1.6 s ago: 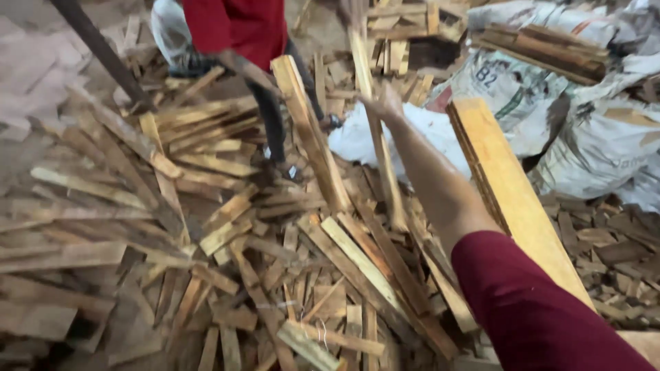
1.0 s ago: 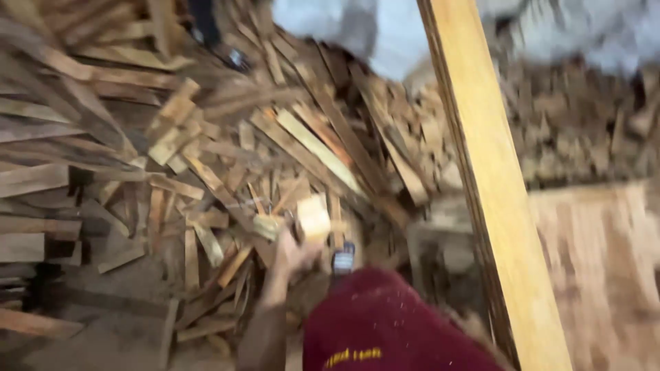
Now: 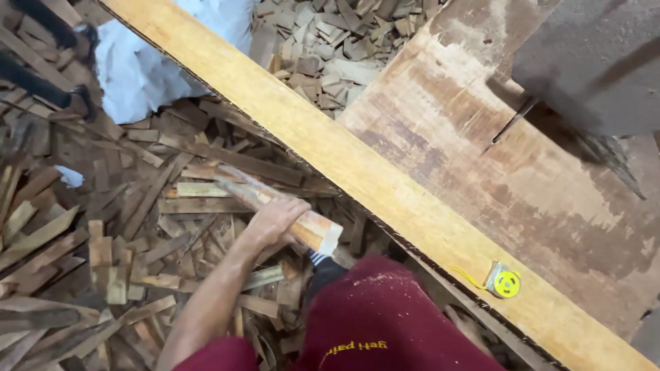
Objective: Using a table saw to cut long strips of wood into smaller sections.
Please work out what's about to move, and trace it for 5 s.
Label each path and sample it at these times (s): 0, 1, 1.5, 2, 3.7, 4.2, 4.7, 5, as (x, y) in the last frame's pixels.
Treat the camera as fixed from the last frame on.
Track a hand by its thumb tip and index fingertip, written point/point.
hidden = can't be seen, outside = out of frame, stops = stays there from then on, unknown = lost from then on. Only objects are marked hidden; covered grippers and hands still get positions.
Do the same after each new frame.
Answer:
stack of long yellow planks: (376, 185) (376, 185) (376, 185) (376, 185) (370, 212) (356, 205) (357, 189) (363, 208)
yellow tape measure: (503, 281) (503, 281) (506, 316) (495, 314) hidden hidden hidden hidden
left hand: (296, 237)/(307, 202) (432, 296)/(443, 270) (521, 342)/(539, 306) (531, 342)/(538, 300) (358, 231)/(381, 188) (354, 220)/(375, 176) (362, 222)/(387, 182) (372, 239)/(397, 200)
right hand: (446, 306)/(446, 309) outside (530, 329)/(534, 316) (517, 320)/(506, 304) outside unknown

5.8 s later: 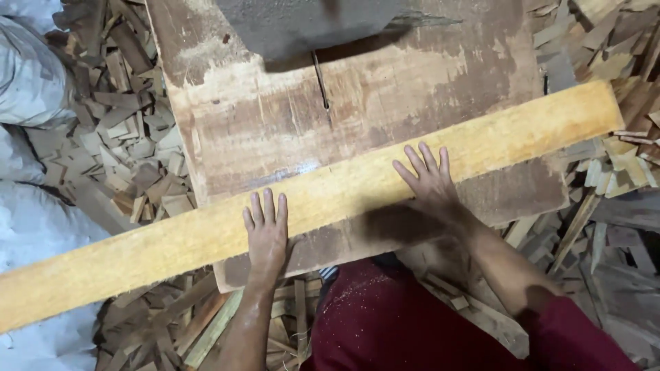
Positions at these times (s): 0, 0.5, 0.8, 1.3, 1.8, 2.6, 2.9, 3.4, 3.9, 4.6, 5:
stack of long yellow planks: (294, 206) (281, 135) (287, 123) (287, 115) (288, 113) (284, 100) (283, 99) (282, 91) (280, 85) (274, 76) (274, 71)
left hand: (297, 239)/(282, 195) (294, 172)/(272, 119) (296, 161)/(274, 107) (295, 155)/(273, 100) (293, 155)/(273, 100) (292, 140)/(271, 84) (292, 140)/(271, 84) (290, 133)/(269, 77) (287, 128)/(267, 70) (285, 119)/(265, 60) (284, 115)/(265, 55)
right hand: (401, 202)/(395, 162) (390, 143)/(390, 92) (392, 137)/(393, 85) (390, 129)/(391, 75) (391, 126)/(391, 73) (389, 115)/(389, 62) (387, 114)/(388, 60) (386, 109)/(388, 56) (386, 103)/(387, 48) (384, 95)/(386, 38) (384, 90)/(386, 34)

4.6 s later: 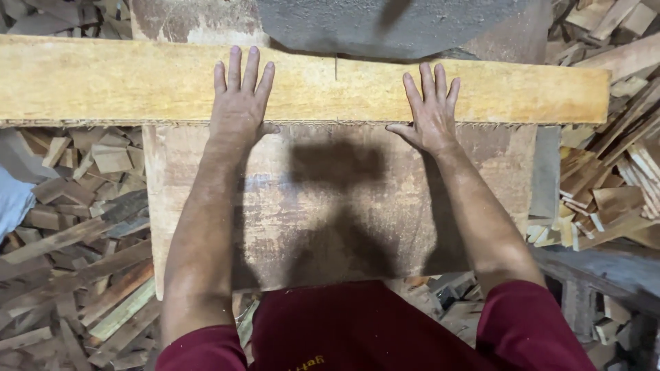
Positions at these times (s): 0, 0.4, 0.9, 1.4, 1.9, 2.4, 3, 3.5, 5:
stack of long yellow planks: (278, 88) (284, 84) (283, 80) (285, 73) (180, 47) (133, 21) (111, 42) (122, 40) (192, 123)
stack of short yellow boards: hidden hidden hidden hidden (462, 69) (502, 46) (505, 73) (446, 233) (461, 296)
left hand: (278, 132)/(271, 62) (277, 125)/(272, 55) (273, 115)/(271, 47) (277, 110)/(273, 37) (280, 84)/(270, 8) (276, 70)/outside (276, 78)/(261, 20) (282, 85)/(276, 18) (307, 211)/(336, 181)
right hand: (388, 131)/(408, 75) (389, 125)/(410, 69) (389, 123)/(411, 64) (388, 112)/(410, 54) (388, 97)/(414, 46) (406, 83)/(429, 31) (486, 38)/(493, 38) (435, 202)/(439, 200) (375, 201)/(363, 185)

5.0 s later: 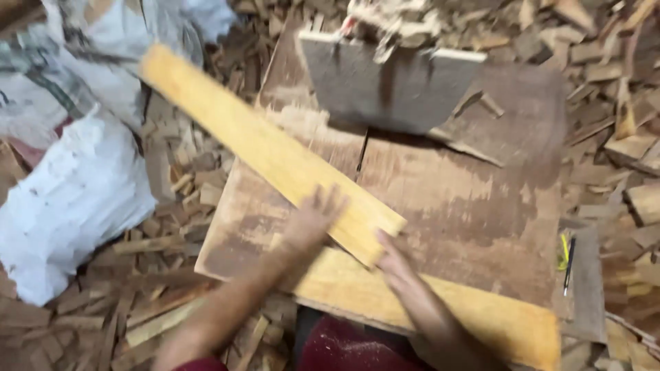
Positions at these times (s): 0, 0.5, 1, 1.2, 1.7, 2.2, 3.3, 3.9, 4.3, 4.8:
stack of long yellow planks: (270, 155) (354, 200) (342, 205) (330, 209) (313, 209) (331, 209) (317, 215) (325, 213) (333, 205) (333, 205)
stack of short yellow boards: (423, 309) (423, 309) (423, 309) (398, 301) (391, 303) (394, 292) (403, 292) stops
left hand: (320, 218)/(347, 195) (493, 259)/(503, 211) (289, 263)/(275, 249) (272, 270)/(256, 258) (293, 270)/(278, 247) (280, 254)/(263, 245) (295, 234)/(279, 190) (290, 231)/(284, 192) (277, 198)/(275, 193) (272, 211)/(258, 193)
right hand: (379, 233)/(376, 224) (549, 222)/(539, 220) (533, 236)/(526, 232) (534, 240)/(528, 240) (545, 270)/(543, 266) (529, 332)/(537, 338) (531, 262)/(542, 258) (532, 258)/(546, 257) (524, 271)/(538, 265) (522, 281)/(545, 271)

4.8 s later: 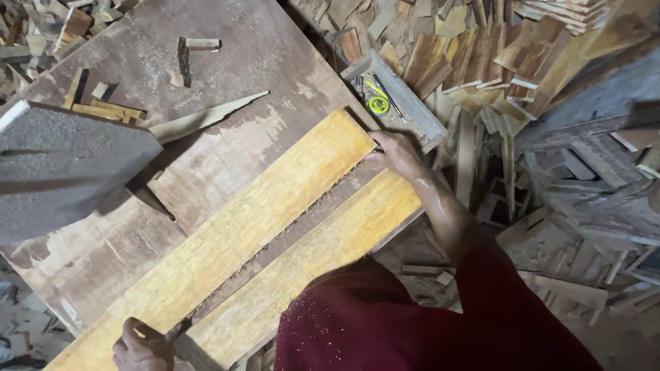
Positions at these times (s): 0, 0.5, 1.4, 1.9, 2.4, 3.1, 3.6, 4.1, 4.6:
stack of long yellow planks: (206, 263) (206, 263) hidden hidden hidden (251, 218) (265, 227) (287, 192) (286, 185)
single short yellow board: (253, 216) (246, 217) (275, 190) (312, 163) (277, 197) (293, 181) (306, 183) (346, 135) (350, 127)
left hand: (170, 319)/(138, 328) (183, 326)/(136, 322) unknown
right hand: (365, 158)/(369, 134) (364, 162)/(363, 133) (329, 140)/(343, 129) (327, 140)/(348, 126) (335, 143)/(338, 135) (276, 239)/(251, 200) (294, 239)/(264, 203) (333, 196)/(307, 157) (333, 189)/(306, 148)

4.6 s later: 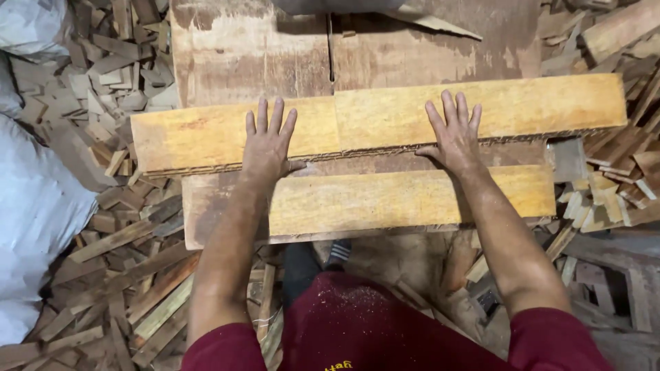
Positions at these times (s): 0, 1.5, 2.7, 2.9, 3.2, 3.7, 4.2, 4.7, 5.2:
stack of long yellow planks: (376, 124) (379, 91) (369, 77) (368, 74) (365, 73) (366, 70) (363, 70) (362, 74) (355, 59)
single short yellow board: (483, 111) (487, 81) (483, 71) (481, 69) (480, 67) (482, 64) (478, 64) (478, 62) (476, 45)
left hand: (303, 168)/(293, 110) (310, 133)/(300, 72) (304, 118)/(298, 54) (304, 117)/(299, 52) (304, 116)/(299, 50) (305, 112)/(298, 48) (304, 112)/(298, 48) (305, 110)/(296, 48) (303, 107)/(294, 45)
right hand: (417, 154)/(429, 103) (426, 128)/(439, 72) (424, 117)/(442, 57) (423, 116)/(441, 56) (422, 115)/(441, 55) (422, 113)/(444, 53) (421, 111)/(441, 52) (420, 104)/(442, 44) (427, 46)/(439, 27)

